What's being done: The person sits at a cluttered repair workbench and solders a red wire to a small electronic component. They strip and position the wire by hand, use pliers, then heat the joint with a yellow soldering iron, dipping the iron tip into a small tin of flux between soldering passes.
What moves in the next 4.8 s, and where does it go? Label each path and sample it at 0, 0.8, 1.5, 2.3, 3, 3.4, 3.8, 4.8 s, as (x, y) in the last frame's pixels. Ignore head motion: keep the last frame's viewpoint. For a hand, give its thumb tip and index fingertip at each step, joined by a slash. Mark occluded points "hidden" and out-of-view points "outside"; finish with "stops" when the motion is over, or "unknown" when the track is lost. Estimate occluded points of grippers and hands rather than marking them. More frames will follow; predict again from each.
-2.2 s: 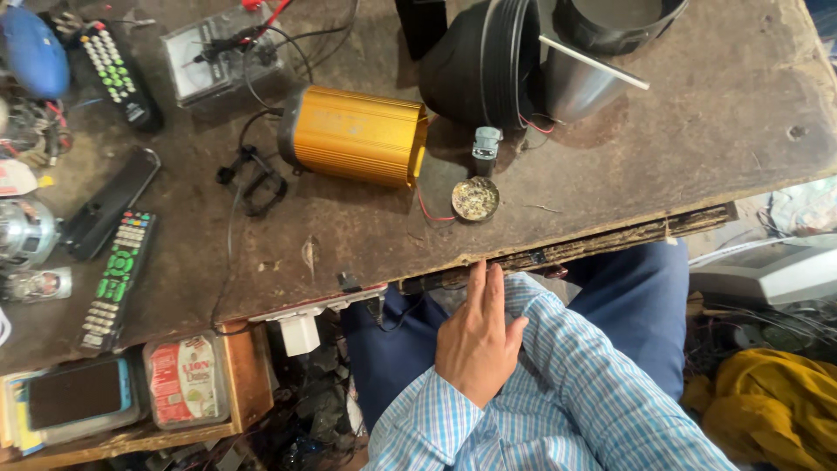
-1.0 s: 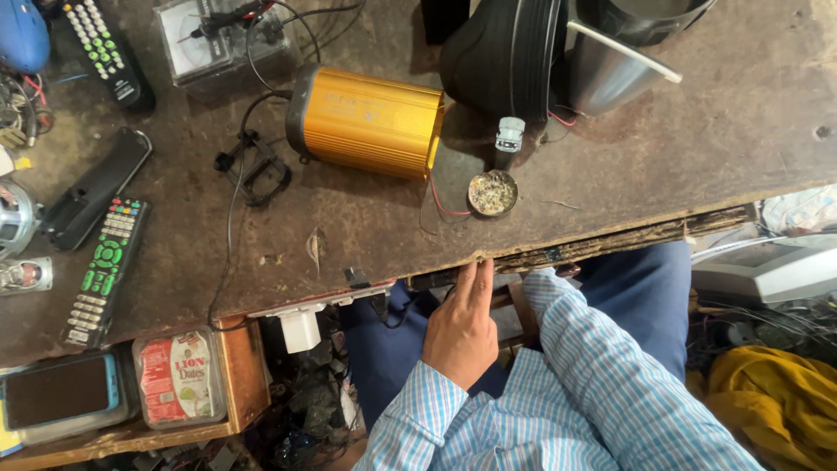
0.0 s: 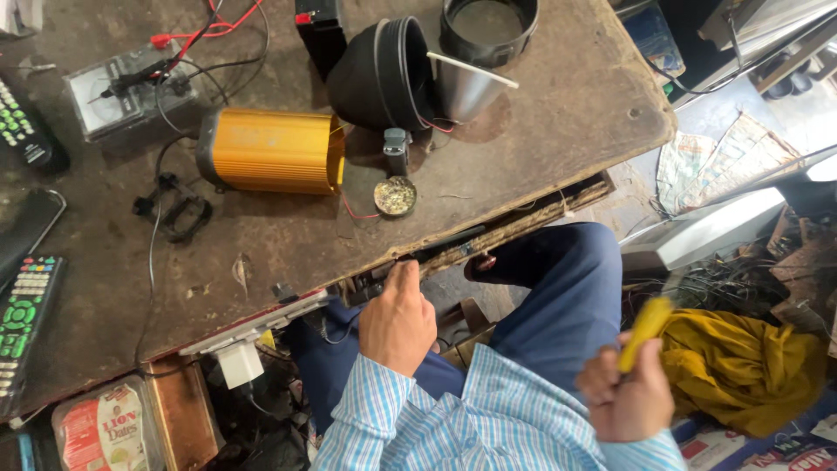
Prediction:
yellow soldering iron: (645, 332) (788, 295) (791, 302) (783, 297) (626, 276) (629, 277) (573, 263) (556, 258)
wooden tool drawer: (477, 239) (475, 265) (467, 270) (499, 260) stops
left hand: (421, 295)/(410, 260) (567, 261)/(557, 258) (616, 199)/(623, 172) (576, 219)/(570, 225) (467, 266)/(471, 262) (305, 261)/(318, 268) (343, 265)/(341, 279) (351, 269)/(347, 287)
right hand: (661, 335)/(622, 334) (795, 322)/(831, 286) (797, 337)/(827, 292) (802, 334)/(827, 283) (619, 359)/(674, 330) (628, 296)/(652, 267) (585, 274)/(584, 250) (563, 271)/(554, 247)

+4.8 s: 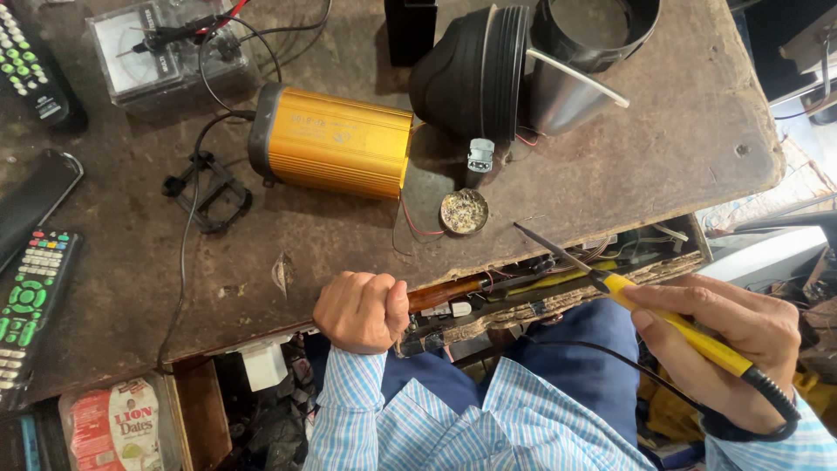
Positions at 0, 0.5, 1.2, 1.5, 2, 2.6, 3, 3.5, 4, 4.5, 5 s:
yellow soldering iron: (634, 298) (642, 278) (659, 311) (645, 332) (602, 321) (566, 310) (551, 307) (548, 294) (557, 295) (550, 297) (535, 294)
thin red wire: (413, 230) (413, 230) (413, 230) (403, 225) (404, 224) (400, 215) (400, 214) (401, 212) stops
left hand: (399, 275)/(387, 290) (399, 274)/(389, 289) (414, 244)/(405, 222) (414, 233)/(413, 223) (417, 249)/(420, 236) (427, 248)/(427, 240) (427, 249)/(427, 241) (427, 249)/(427, 241) (426, 245)/(427, 241) stops
right hand: (640, 314)/(633, 285) (660, 287)/(645, 269) (687, 336)/(678, 311) (664, 358)/(662, 330) (617, 338)/(611, 310) (578, 331)/(578, 302) (563, 329)/(561, 301) (562, 315)/(557, 301) (571, 313)/(564, 290) (561, 317)/(555, 300) (547, 322)/(541, 301)

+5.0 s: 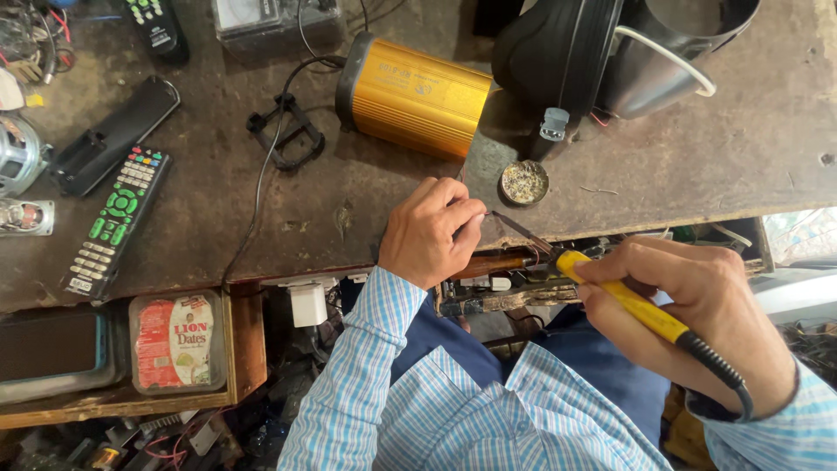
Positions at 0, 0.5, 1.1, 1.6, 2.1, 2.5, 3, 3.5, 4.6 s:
yellow soldering iron: (586, 272) (688, 317) (671, 327) (639, 299) (642, 298) (645, 299) (623, 291) (603, 284) (604, 245)
thin red wire: (460, 178) (470, 195) (470, 193) (473, 200) (471, 196) (470, 197) (467, 189) (465, 187) (466, 177)
left hand: (479, 215)/(478, 212) (454, 230)/(450, 182) (472, 214)/(474, 205) (476, 217)/(478, 210) (482, 216)/(476, 197) (466, 216)/(463, 204) (477, 214)/(484, 204) stops
right hand: (595, 300)/(591, 281) (706, 345)/(703, 319) (689, 355)/(686, 330) (651, 318)/(655, 298) (655, 316)/(660, 295) (656, 317)/(662, 294) (636, 309)/(637, 289) (613, 305)/(615, 286) (611, 253)/(599, 237)

